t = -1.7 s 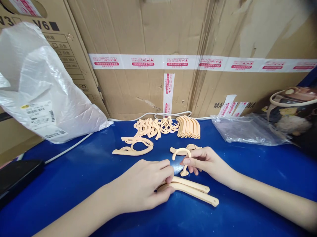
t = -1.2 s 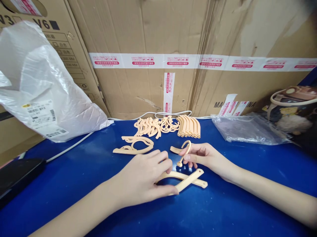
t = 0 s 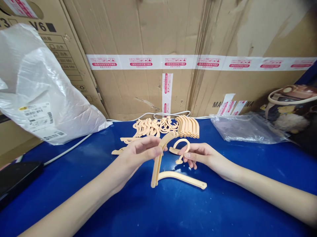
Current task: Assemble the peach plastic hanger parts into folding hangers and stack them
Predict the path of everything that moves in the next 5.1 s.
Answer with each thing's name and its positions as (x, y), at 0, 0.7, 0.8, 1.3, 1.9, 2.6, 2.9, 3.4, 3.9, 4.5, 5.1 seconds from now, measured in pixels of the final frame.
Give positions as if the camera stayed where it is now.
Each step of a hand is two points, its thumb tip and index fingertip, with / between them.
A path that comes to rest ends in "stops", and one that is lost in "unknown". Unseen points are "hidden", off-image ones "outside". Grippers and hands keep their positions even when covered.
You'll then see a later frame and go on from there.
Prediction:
peach curved hanger arm: (158, 155) (165, 168) (165, 167) (167, 162) (170, 164) (172, 166) (174, 166) (174, 167) stops
left hand: (164, 150)/(165, 149) (174, 175)/(167, 175) (173, 170)/(167, 174) (170, 166)/(165, 175) (170, 169)/(171, 168) (169, 170)/(176, 165) (163, 168)/(174, 162) (164, 170)/(174, 163) (168, 173)/(174, 166) (168, 176)/(174, 168) (167, 176)/(175, 165)
right hand: (183, 155)/(177, 155) (185, 152)/(182, 153) (185, 152)/(181, 154) (187, 151)/(188, 146) (185, 152)/(183, 143) (184, 153)/(181, 143) (185, 154)/(182, 139) (185, 156)/(182, 138) (185, 153)/(180, 133) (184, 153)/(179, 134) (183, 155)/(181, 138)

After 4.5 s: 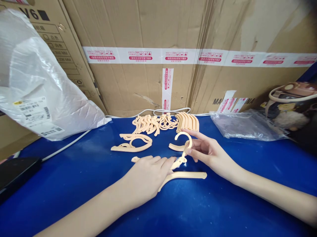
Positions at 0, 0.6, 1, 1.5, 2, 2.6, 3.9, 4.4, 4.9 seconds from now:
peach plastic hanger hook: (189, 140) (189, 141) (187, 144) (180, 145) (167, 137) (171, 140) (173, 140) (177, 143) (175, 147)
peach curved hanger arm: (174, 165) (174, 165) (133, 160) (161, 173) (152, 170) (148, 178) (162, 168) (140, 167) (148, 171)
peach curved hanger arm: (181, 174) (181, 174) (181, 174) (177, 175) (175, 170) (179, 160) (178, 164) (183, 160) (183, 149)
left hand: (168, 171)/(174, 164) (167, 172)/(175, 161) (174, 167)/(172, 171) (172, 163)/(168, 170) (171, 152)/(168, 155) (172, 150)/(178, 157) (171, 158)/(170, 172) (174, 167)/(165, 175) (178, 179)/(170, 180)
right hand: (185, 149)/(180, 130) (184, 150)/(182, 135) (182, 158)/(180, 140) (177, 170)/(175, 152) (183, 170)/(173, 170) (182, 166)/(175, 159) (183, 169)/(178, 167) (182, 165)/(183, 158) (185, 159)/(179, 156)

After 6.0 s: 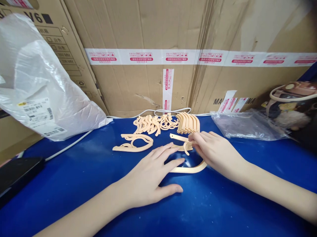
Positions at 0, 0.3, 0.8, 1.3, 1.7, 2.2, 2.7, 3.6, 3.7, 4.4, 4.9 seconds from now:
peach plastic hanger hook: (186, 147) (190, 146) (190, 152) (188, 156) (187, 155) (185, 154) (189, 146) (188, 149) (188, 149) (187, 150) (186, 146)
peach curved hanger arm: (186, 170) (190, 162) (191, 162) (190, 168) (179, 166) (177, 177) (180, 167) (184, 167) (184, 167) (183, 169) (185, 167)
peach curved hanger arm: (184, 139) (188, 139) (186, 145) (183, 149) (184, 149) (189, 146) (193, 138) (192, 141) (192, 142) (192, 143) (191, 140)
small peach hanger end clip: hidden hidden (173, 158) (164, 155) (164, 156) (160, 154) (171, 164) hidden hidden hidden hidden
left hand: (183, 190)/(186, 163) (184, 182)/(180, 152) (171, 166)/(169, 162) (156, 157)/(161, 157) (168, 157)/(162, 161) (163, 153)/(159, 162) (171, 166)/(165, 175) (175, 170)/(165, 171) (175, 170)/(164, 171) (175, 172)/(166, 176) (172, 174)/(167, 178)
right hand: (196, 143)/(192, 144) (204, 140)/(195, 140) (203, 146)/(193, 146) (197, 148)/(190, 149) (182, 171)/(185, 170) (185, 178)/(179, 173) (185, 169)/(178, 162) (185, 171)/(179, 167) (185, 171)/(179, 169) (184, 173)/(182, 172) (185, 170)/(181, 162)

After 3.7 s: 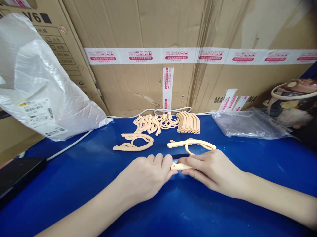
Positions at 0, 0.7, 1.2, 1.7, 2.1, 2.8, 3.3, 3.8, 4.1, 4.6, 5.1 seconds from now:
peach plastic hanger hook: (188, 148) (187, 149) (186, 145) (181, 150) (176, 145) (180, 140) (180, 141) (181, 149) (181, 155) (183, 167) (176, 170)
peach curved hanger arm: (184, 167) (183, 169) (185, 167) (188, 168) (186, 189) (177, 190) (175, 192) (186, 182) (189, 183) (174, 188) (163, 182)
peach curved hanger arm: (192, 141) (192, 142) (191, 139) (180, 142) (181, 137) (186, 134) (187, 136) (175, 152) (175, 157) (192, 177) (183, 182)
small peach hanger end clip: hidden hidden hidden hidden (164, 196) (173, 182) (166, 189) (175, 172) (174, 169) (174, 166) (173, 162)
small peach hanger end clip: (182, 146) (182, 146) (182, 146) (182, 146) (182, 146) (182, 146) (182, 146) (182, 146) (182, 146) (186, 143) (191, 137)
left hand: (175, 169)/(164, 170) (175, 171)/(166, 175) (172, 174)/(167, 177) (174, 178)/(167, 181) (167, 175)/(175, 172) (173, 174)/(183, 158) (174, 176)/(177, 171) (177, 184)/(176, 184) (170, 181)/(185, 178) (170, 166)/(177, 169) (168, 167)/(169, 164)
right hand: (185, 170)/(179, 168) (184, 173)/(182, 171) (185, 170)/(181, 161) (192, 145)/(186, 147) (189, 148)/(182, 147) (187, 148)/(186, 149) (187, 149)/(189, 152) (188, 162)/(186, 164) (187, 166)/(188, 166) (197, 142)/(201, 146) (199, 123)/(199, 128)

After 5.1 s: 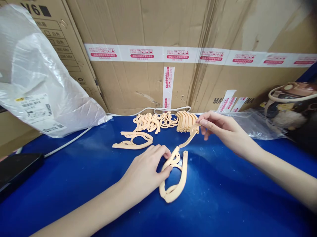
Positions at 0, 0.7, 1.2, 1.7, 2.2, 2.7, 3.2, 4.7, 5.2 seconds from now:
peach plastic hanger hook: (176, 167) (169, 161) (166, 162) (168, 159) hidden hidden hidden hidden hidden
peach curved hanger arm: (163, 179) (168, 150) (165, 147) (171, 145) (171, 141) (173, 143) (174, 145) stops
peach curved hanger arm: (183, 179) (169, 169) (170, 172) (178, 170) (177, 159) (179, 159) (179, 161) stops
small peach hanger end clip: (173, 160) (171, 153) (169, 149) hidden hidden hidden hidden hidden hidden
small peach hanger end clip: (191, 136) (194, 156) (200, 160) (188, 145) (187, 151) (189, 154) (194, 159) stops
left hand: (168, 164)/(169, 161) (161, 156)/(167, 158) (159, 153)/(164, 152) (178, 176)/(175, 173) (177, 163)/(173, 166) (177, 164)/(178, 165) (176, 166)/(176, 167) (177, 166)/(179, 165) (177, 168)/(181, 164)
right hand: (199, 122)/(200, 127) (195, 138)/(186, 140) (192, 139)/(183, 145) (190, 148)/(187, 153) (188, 151)/(194, 163) (189, 159)/(193, 163) (190, 161)/(187, 157) (186, 159)/(192, 169) (188, 161)/(195, 168)

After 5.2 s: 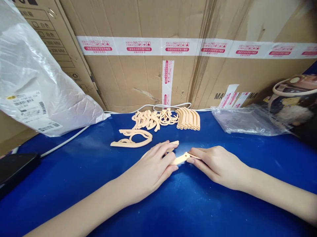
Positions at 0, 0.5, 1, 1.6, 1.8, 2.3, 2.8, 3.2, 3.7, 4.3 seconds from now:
small peach hanger end clip: (195, 157) (193, 158) (197, 160) (198, 161) (198, 161) (198, 163) (198, 161) (195, 157) (196, 156) (197, 161)
left hand: (177, 167)/(181, 163) (177, 167)/(181, 163) (177, 168)/(181, 163) (177, 169)/(180, 166) (177, 170)/(181, 164) (177, 171)/(178, 169) (177, 170)/(179, 171) (177, 167)/(182, 166) (177, 166)/(183, 164) (177, 168)/(183, 163)
right hand: (188, 160)/(196, 167) (191, 161)/(195, 162) (191, 162)/(187, 157) (189, 164)/(186, 158) (189, 163)/(186, 160) (188, 165)/(187, 164) (187, 164)/(190, 167) (186, 160)/(188, 167) (187, 159)/(192, 168) (190, 164)/(188, 160)

